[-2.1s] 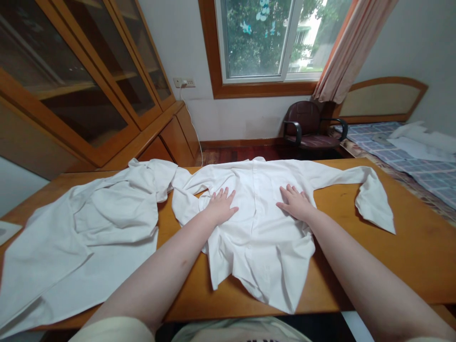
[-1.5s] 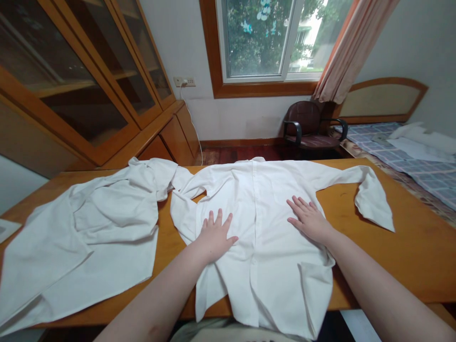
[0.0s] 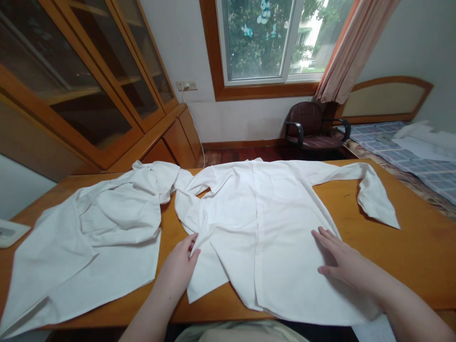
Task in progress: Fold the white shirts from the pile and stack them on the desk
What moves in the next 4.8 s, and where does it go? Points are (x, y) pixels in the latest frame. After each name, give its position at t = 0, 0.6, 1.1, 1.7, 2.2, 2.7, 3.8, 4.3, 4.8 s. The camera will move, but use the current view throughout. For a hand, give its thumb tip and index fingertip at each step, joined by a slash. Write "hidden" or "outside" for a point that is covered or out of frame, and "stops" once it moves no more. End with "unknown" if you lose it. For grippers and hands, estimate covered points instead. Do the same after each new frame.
white button-up shirt: (261, 222) (262, 223) (261, 223) (261, 223) (261, 224) hidden (259, 239) stops
left hand: (197, 248)/(196, 235) (189, 242)/(189, 236) (197, 241)/(193, 227) (252, 210)/(246, 194) (252, 210)/(246, 194) unknown
right hand: (322, 265)/(313, 231) (309, 258)/(308, 234) (306, 257)/(306, 233) (305, 255)/(305, 234) (271, 204)/(276, 191) unknown

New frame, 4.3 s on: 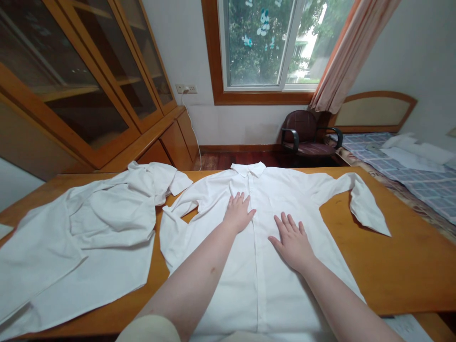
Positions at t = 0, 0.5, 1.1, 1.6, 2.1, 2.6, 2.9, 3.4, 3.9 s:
left hand: (255, 210)/(250, 196) (254, 218)/(250, 202) (231, 200)/(220, 189) (219, 196)/(208, 184) (218, 219)/(212, 207) (164, 238)/(160, 242) (169, 207)/(167, 208) (191, 171)/(194, 169) (208, 173)/(213, 165)

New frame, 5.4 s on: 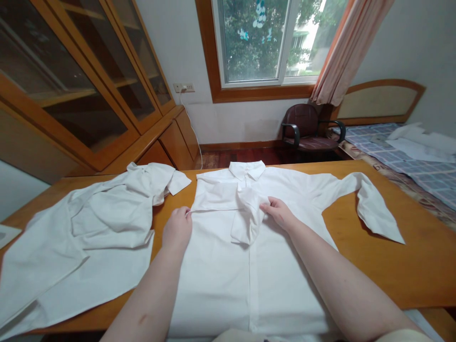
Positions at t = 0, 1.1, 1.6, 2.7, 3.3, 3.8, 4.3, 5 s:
left hand: (189, 213)/(190, 211) (213, 187)/(205, 178) (208, 183)/(203, 176) (209, 184)/(211, 177) (219, 186)/(210, 178) unknown
right hand: (261, 206)/(258, 206) (265, 210)/(260, 213) (281, 212)/(268, 210) (284, 211)/(271, 210) (282, 208)/(267, 206) (291, 197)/(276, 194) (289, 196)/(278, 193) (285, 197)/(280, 196)

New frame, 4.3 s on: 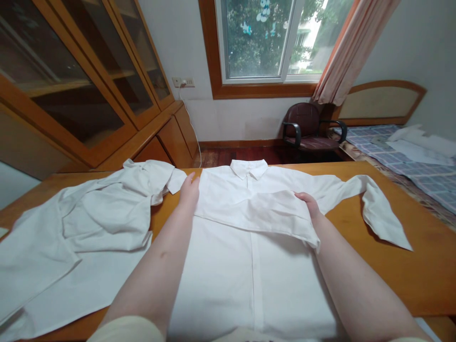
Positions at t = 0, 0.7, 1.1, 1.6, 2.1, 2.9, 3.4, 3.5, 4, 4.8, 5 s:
left hand: (196, 178)/(194, 172) (220, 210)/(216, 195) (206, 205)/(204, 195) (192, 212)/(187, 213) (185, 213)/(185, 209) (183, 215)/(187, 208) (182, 214)/(185, 212) (181, 214)/(186, 212) (181, 210)/(182, 213) (211, 212)/(208, 197) (212, 213)/(207, 196)
right hand: (293, 197)/(282, 194) (290, 199)/(284, 198) (290, 199)/(285, 197) (290, 199)/(282, 197) (291, 199)/(286, 197) (290, 198)/(290, 199) (291, 198)/(290, 198) (291, 197)/(290, 198) (290, 203)/(285, 201) (285, 217)/(280, 219) (286, 214)/(280, 217)

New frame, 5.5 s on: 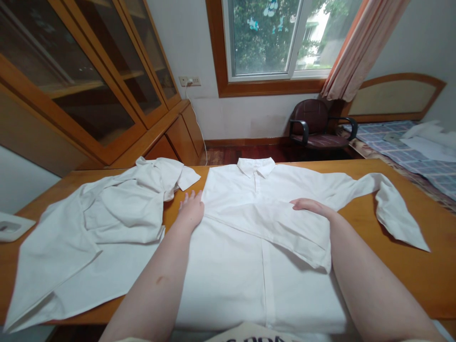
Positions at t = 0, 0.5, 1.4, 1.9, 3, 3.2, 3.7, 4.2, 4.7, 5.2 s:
left hand: (201, 201)/(199, 192) (198, 208)/(193, 212) (220, 207)/(221, 194) (222, 203)/(220, 192) unknown

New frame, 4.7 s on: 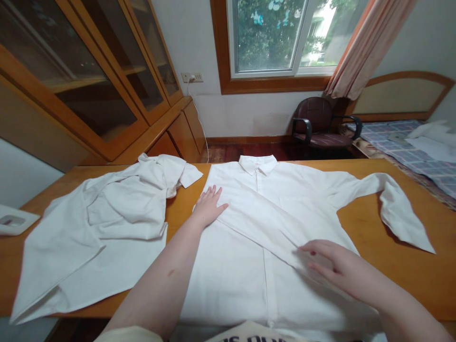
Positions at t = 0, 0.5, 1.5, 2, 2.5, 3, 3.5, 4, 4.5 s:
left hand: (226, 204)/(221, 189) (230, 214)/(222, 190) (225, 206)/(221, 190) (220, 198)/(220, 189) (224, 200)/(214, 188) (230, 182)/(215, 172) (224, 179)/(217, 170) (243, 195)/(232, 181) (239, 191)/(230, 178)
right hand: (310, 265)/(299, 254) (260, 225)/(258, 204) (274, 211)/(270, 200) (276, 208)/(269, 197) (268, 221)/(260, 206) stops

